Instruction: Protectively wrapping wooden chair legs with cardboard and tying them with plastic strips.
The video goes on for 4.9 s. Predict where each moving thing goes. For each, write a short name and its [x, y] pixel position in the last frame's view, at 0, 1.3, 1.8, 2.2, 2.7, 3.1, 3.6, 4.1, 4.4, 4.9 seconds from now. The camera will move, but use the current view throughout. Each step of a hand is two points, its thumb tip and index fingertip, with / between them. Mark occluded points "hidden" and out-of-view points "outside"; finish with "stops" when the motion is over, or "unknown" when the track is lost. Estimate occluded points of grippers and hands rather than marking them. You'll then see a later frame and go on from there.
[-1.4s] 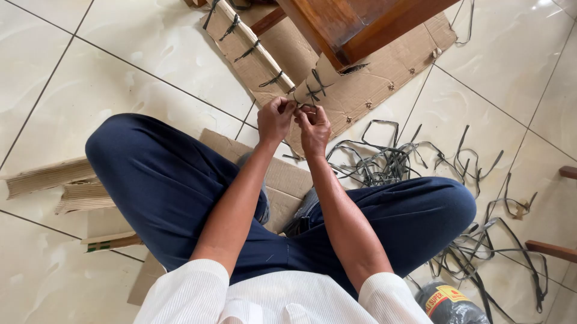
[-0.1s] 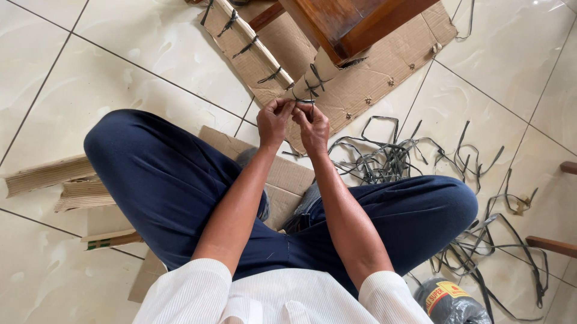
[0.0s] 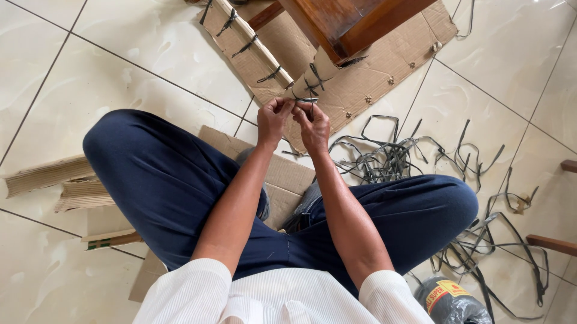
black plastic strip: [303, 100] [297, 102] [303, 101] [302, 106] [292, 106] stops
black plastic strip: hidden hidden hidden hidden [305, 156] [338, 158] [361, 168] [365, 170] [371, 170] [366, 162]
left hand: [291, 100]/[292, 103] [289, 97]/[289, 106] [291, 86]/[293, 92] [292, 89]/[294, 95] [309, 110]/[305, 115] [326, 136]/[323, 139] [350, 159]/[345, 159] [351, 163]/[346, 163] [365, 170]/[363, 167] [363, 153]/[366, 154]
right hand: [297, 108]/[296, 104] [302, 109]/[304, 105] [315, 112]/[317, 109] [308, 128]/[308, 127] [311, 158]/[311, 156] [357, 168]/[357, 164] [376, 184]/[377, 181] [380, 195]/[384, 189] [385, 172]/[386, 168] [373, 164]/[375, 159]

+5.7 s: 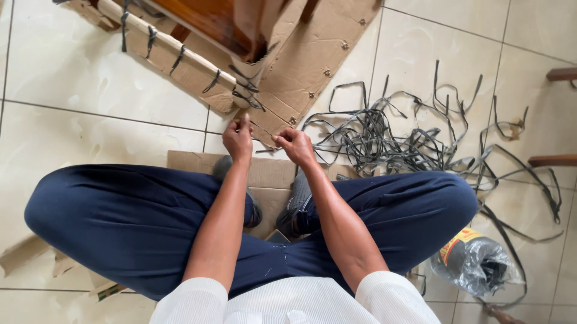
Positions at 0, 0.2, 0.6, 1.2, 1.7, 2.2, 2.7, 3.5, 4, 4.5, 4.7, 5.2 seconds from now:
black plastic strip: [261, 131] [251, 121] [240, 112] [213, 107] [224, 115] [236, 116] [246, 117] [243, 119] [244, 122] [241, 120] [239, 119] [238, 116]
left hand: [246, 115]/[250, 125] [219, 109]/[224, 117] [211, 109]/[209, 100] [208, 116]/[210, 91] [205, 112]/[204, 115] [223, 122]/[219, 122] [241, 123]/[240, 126] [247, 124]/[246, 125] [247, 130]/[249, 126] [242, 124]/[245, 128] [234, 118]/[240, 119] [239, 119]/[240, 119]
right hand: [274, 138]/[277, 138] [273, 131]/[276, 137] [265, 90]/[264, 92] [216, 91]/[215, 90] [251, 97]/[250, 99] [250, 120]/[251, 119] [257, 124]/[259, 125] [255, 131]/[251, 127] [244, 120]/[248, 118] [241, 124]/[240, 120] stops

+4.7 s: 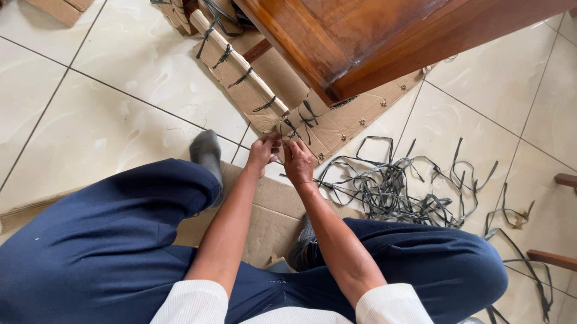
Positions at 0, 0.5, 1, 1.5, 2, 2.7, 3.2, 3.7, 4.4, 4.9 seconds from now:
left hand: [274, 137]/[279, 139] [279, 139]/[279, 139] [280, 143]/[276, 141] [270, 144]/[265, 143] [267, 140]/[265, 139] [281, 148]/[281, 144] [284, 136]/[282, 139] stops
right hand: [285, 144]/[285, 141] [285, 142]/[287, 139] [285, 148]/[284, 142] [302, 137]/[305, 138] [304, 139]/[301, 133] [288, 145]/[287, 139] [286, 145]/[286, 140] [288, 142]/[288, 138] stops

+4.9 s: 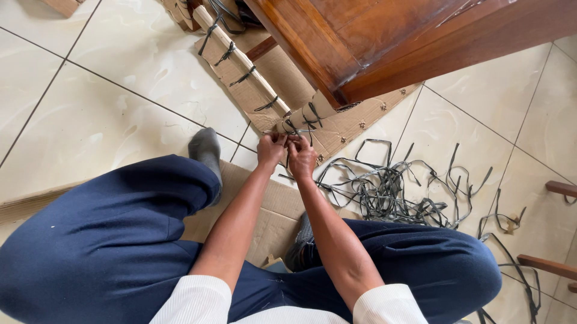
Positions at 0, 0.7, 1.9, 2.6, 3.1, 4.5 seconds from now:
black plastic strip: [288, 135] [288, 135] [288, 128] [299, 147] [324, 190] hidden
left hand: [285, 132]/[284, 138] [284, 137]/[284, 137] [276, 119]/[277, 119] [368, 84]/[340, 19] outside/[557, 53] unknown
right hand: [289, 140]/[291, 137] [288, 143]/[286, 139] [294, 145]/[298, 147] [396, 80]/[389, 84] outside unknown

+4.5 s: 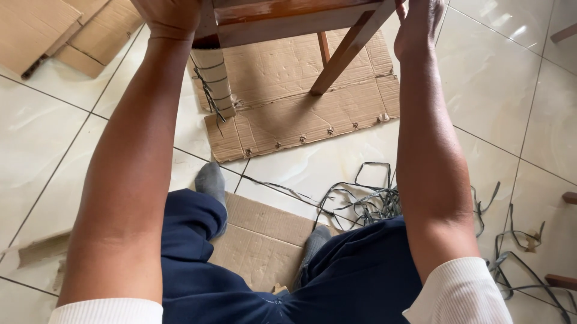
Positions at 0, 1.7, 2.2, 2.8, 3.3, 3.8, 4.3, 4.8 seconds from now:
wooden chair: hidden [331, 49] [339, 51] [338, 54] [361, 77] stops
curled corrugated cardboard piece: [43, 249] [43, 249] [43, 249] [43, 249] [43, 249] [43, 249] [47, 297] [137, 206]

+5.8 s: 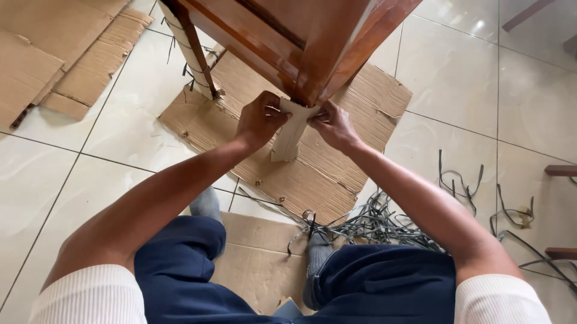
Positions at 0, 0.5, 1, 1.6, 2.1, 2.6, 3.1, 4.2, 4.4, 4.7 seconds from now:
curled corrugated cardboard piece: [291, 129] [297, 119] [291, 126] [297, 115] stops
black plastic strip: hidden hidden hidden hidden [393, 179] [393, 179] [397, 174] [324, 138] [324, 142] [352, 104]
left hand: [289, 115]/[281, 104] [291, 110]/[292, 96] [280, 119]/[276, 98] [298, 170]/[294, 158] [329, 201]/[329, 190] [329, 201]/[332, 190] [323, 191]/[324, 182] [308, 137]/[302, 138] [298, 138]/[289, 129] [312, 125]/[284, 93]
right hand: [308, 122]/[311, 107] [309, 122]/[314, 111] [292, 129]/[305, 108] [318, 151]/[330, 131] [378, 200]/[378, 191] [389, 216]/[372, 201] [396, 192]/[389, 176] [342, 140]/[338, 147] [347, 140]/[348, 148] [352, 105]/[349, 110]

